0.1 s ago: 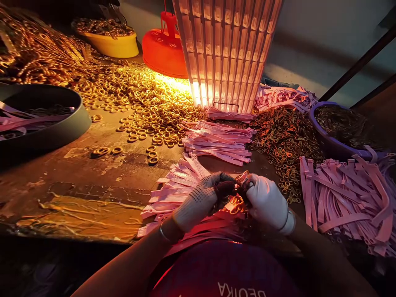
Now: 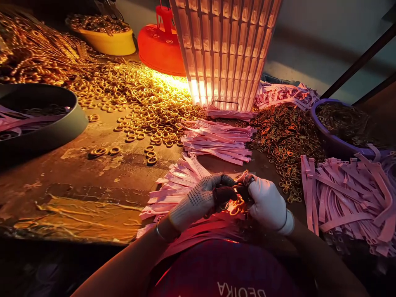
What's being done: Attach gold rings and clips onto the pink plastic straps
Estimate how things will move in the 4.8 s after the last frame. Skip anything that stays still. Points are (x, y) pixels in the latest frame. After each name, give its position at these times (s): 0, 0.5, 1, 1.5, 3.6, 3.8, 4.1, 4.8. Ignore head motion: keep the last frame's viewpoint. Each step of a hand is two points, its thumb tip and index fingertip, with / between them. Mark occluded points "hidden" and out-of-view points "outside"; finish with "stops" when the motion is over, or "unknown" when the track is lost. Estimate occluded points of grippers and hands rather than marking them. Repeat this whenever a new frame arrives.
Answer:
bunch of gold clips: (246, 181) (255, 166) (260, 174) (246, 180) (281, 185) (274, 181) (258, 168) (246, 177)
handful of gold rings: (223, 188) (225, 179) hidden hidden hidden hidden hidden hidden
left hand: (237, 188)/(233, 193) (236, 159)/(236, 167) unknown
right hand: (244, 193)/(242, 188) (251, 170)/(249, 175) (258, 177)/(255, 173) (246, 193)/(240, 186) (283, 191)/(280, 188) (275, 185)/(269, 177) (257, 179)/(251, 163) (241, 187)/(247, 187)

